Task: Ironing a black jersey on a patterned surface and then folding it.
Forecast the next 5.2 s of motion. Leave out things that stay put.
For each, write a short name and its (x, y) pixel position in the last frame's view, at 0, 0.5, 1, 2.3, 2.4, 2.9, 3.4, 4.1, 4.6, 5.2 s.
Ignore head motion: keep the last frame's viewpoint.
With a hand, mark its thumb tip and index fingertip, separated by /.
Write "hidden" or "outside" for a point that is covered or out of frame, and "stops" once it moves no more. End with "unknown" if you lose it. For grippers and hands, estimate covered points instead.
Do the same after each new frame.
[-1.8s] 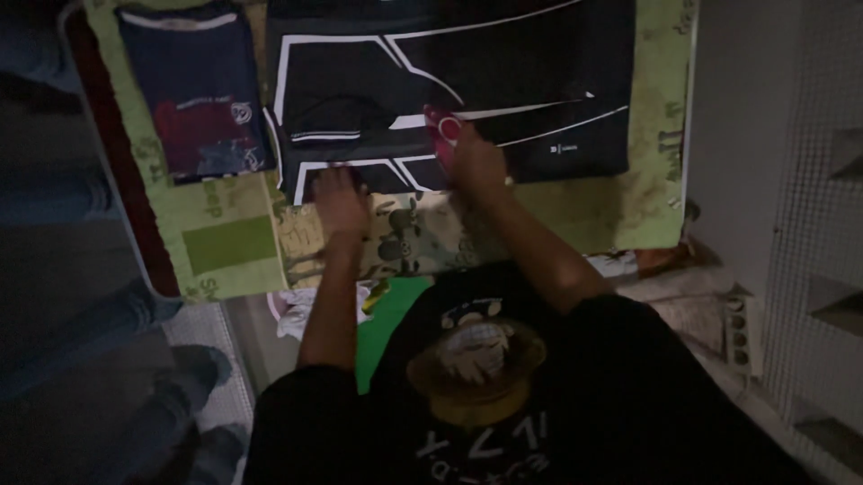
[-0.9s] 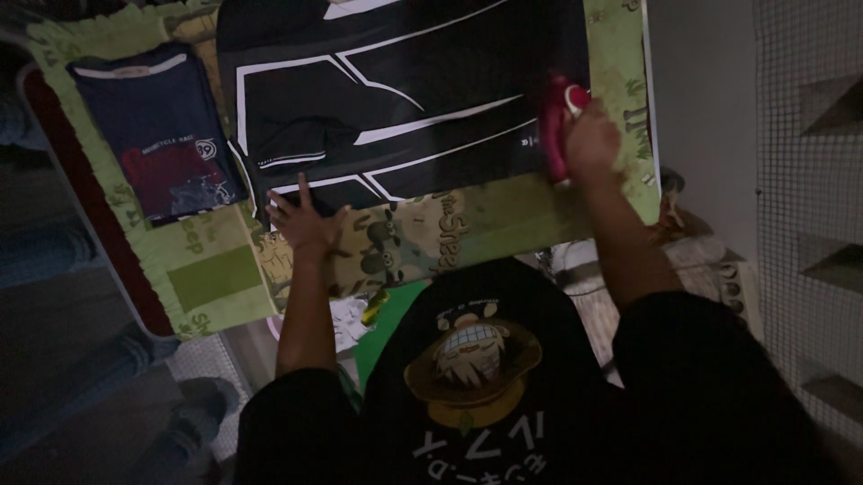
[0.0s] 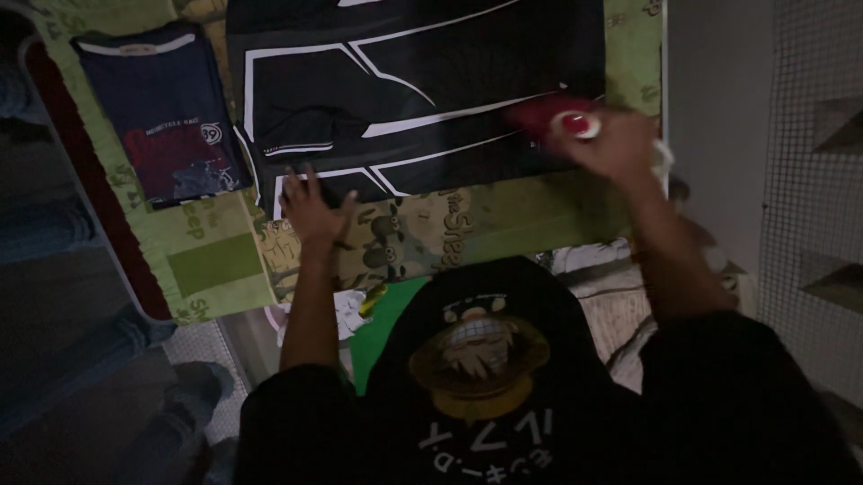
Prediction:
red clothes iron: (573, 125) (541, 147) (609, 153) (592, 144) (608, 141) (633, 137) (475, 164) (435, 178) (402, 196) (374, 202)
left hand: (357, 195)/(308, 165) (347, 193)/(300, 160) (353, 201)/(298, 161) (341, 192)/(295, 162) (343, 193)/(296, 163) (341, 189)/(296, 161) (321, 187)/(300, 161) (297, 207)/(279, 200) (292, 206)/(290, 206) (280, 212)/(282, 211)
right hand: (557, 133)/(575, 121) (511, 169)/(542, 148) (580, 182)/(621, 168) (583, 141)/(622, 154) (597, 138)/(635, 153) (625, 132)/(662, 152) (452, 189)/(488, 179) (408, 206)/(440, 188) (381, 228)/(420, 215) (354, 226)/(371, 196)

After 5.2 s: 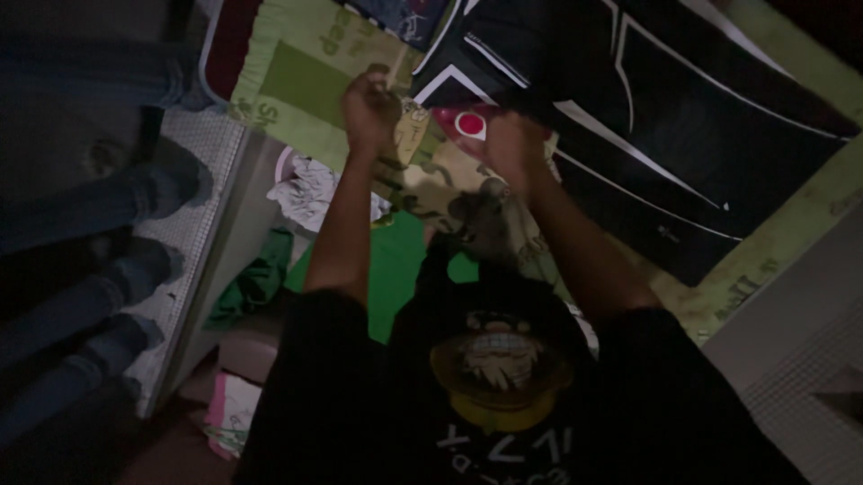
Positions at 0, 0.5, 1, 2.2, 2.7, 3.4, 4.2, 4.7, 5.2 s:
red clothes iron: (489, 133) (469, 115) (545, 135) (676, 239) (730, 257) (847, 205) (789, 238) (773, 237) (792, 211)
left hand: (372, 74)/(375, 74) (403, 105)/(412, 91) (401, 86)/(399, 76) (422, 92)/(417, 67) (451, 116)/(462, 75) (566, 157)/(567, 151) (615, 214)/(623, 203) (571, 184)/(578, 166) (500, 81)/(494, 56)
right hand: (456, 144)/(488, 125) (447, 119)/(480, 118) (515, 137)/(543, 144) (684, 215)/(691, 243) (745, 242)/(740, 264) (815, 209)/(828, 222) (745, 237)/(754, 242) (683, 227)/(704, 226) (562, 101)/(580, 94)

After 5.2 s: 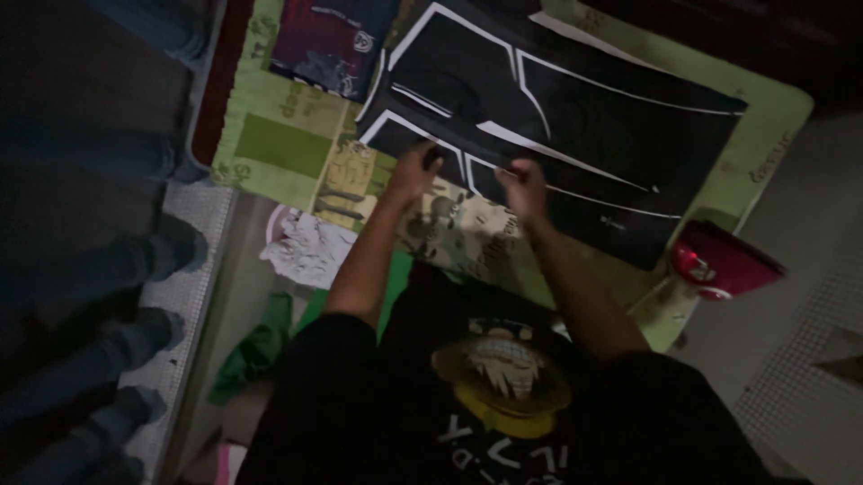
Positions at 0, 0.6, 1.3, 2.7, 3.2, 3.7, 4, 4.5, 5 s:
black jersey with white stripes: (542, 127) (542, 127) (559, 110) (533, 121) (538, 126) (537, 124) (538, 125) (542, 125) (546, 126)
left hand: (443, 160)/(436, 141) (404, 72)/(397, 60) (414, 20)/(417, 34) (385, 136)/(382, 113) (388, 136)/(393, 118) (380, 134)/(385, 115) (387, 127)/(386, 106) (387, 92)/(389, 75) (414, 116)/(418, 91)
right hand: (499, 171)/(515, 163) (463, 97)/(475, 103) (482, 48)/(471, 50) (429, 155)/(453, 152) (432, 169)/(447, 139) (449, 166)/(461, 145) (442, 163)/(466, 151) (480, 127)/(487, 123) (456, 148)/(478, 120)

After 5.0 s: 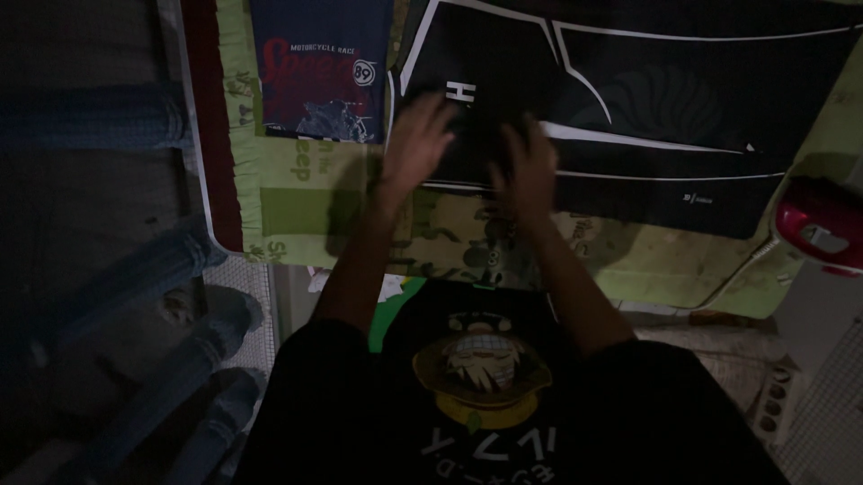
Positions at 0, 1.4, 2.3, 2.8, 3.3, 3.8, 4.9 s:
black jersey with white stripes: (599, 115) (573, 44) (564, 40) (556, 43) (568, 56) (585, 34) (566, 64)
left hand: (450, 135)/(450, 107) outside outside outside outside outside (387, 29)/(392, 8)
right hand: (500, 159)/(521, 126) outside outside outside outside (830, 11)/(838, 16) (744, 76)/(775, 66)

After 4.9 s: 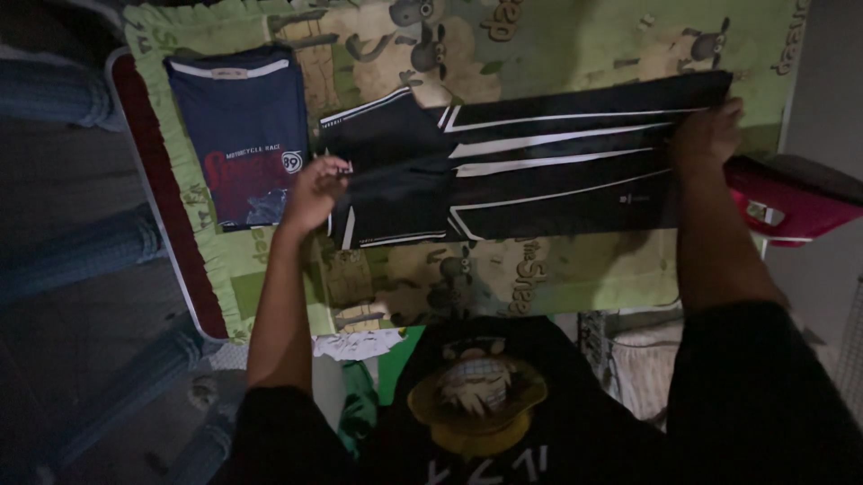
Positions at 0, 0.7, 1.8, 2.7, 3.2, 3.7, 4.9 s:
black jersey with white stripes: (515, 164) (525, 164) (527, 164) (530, 164) (527, 167) (533, 169) (507, 151)
left hand: (345, 185)/(345, 169) (449, 171)/(458, 153) (453, 179)/(442, 174) (433, 183)/(436, 174) (444, 201)/(448, 192) (463, 223)/(469, 209) (362, 138)/(359, 146)
right hand: (692, 125)/(720, 111) (600, 159)/(604, 127) (621, 151)/(629, 137) (694, 121)/(702, 110) (664, 151)/(682, 132) (506, 193)/(510, 164) (437, 206)/(430, 200)

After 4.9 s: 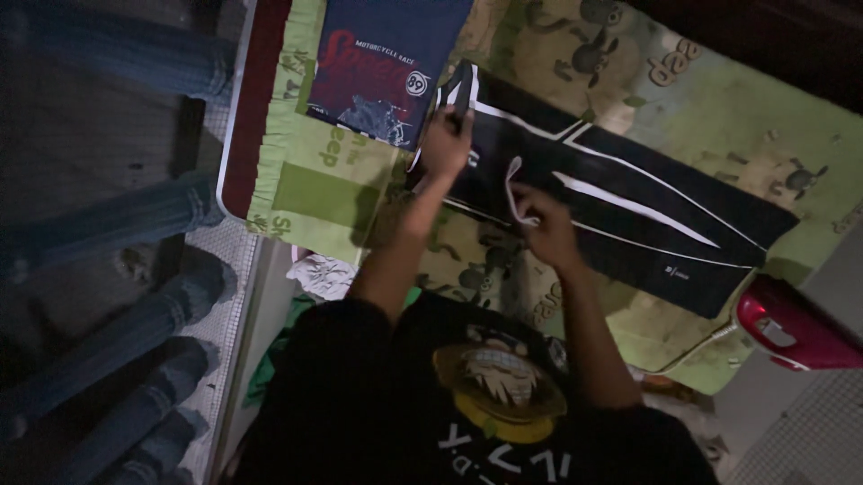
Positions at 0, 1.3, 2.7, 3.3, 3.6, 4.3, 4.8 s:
red clothes iron: (796, 325) (796, 325) (796, 325) (796, 325) (796, 325) (730, 328) (746, 291)
black jersey with white stripes: (593, 197) (598, 198) (604, 215) (594, 224) stops
left hand: (469, 111)/(457, 113) (498, 183)/(515, 163) (575, 217)/(589, 208) (553, 218)/(574, 198) (525, 220)/(544, 189) (495, 254)/(484, 226) (552, 239)/(562, 196)
right hand: (522, 219)/(522, 213) (506, 241)/(499, 241) (721, 257)/(724, 259) (681, 256)/(721, 247) (678, 258)/(731, 257) (719, 330)/(735, 351) (743, 302)/(755, 310)

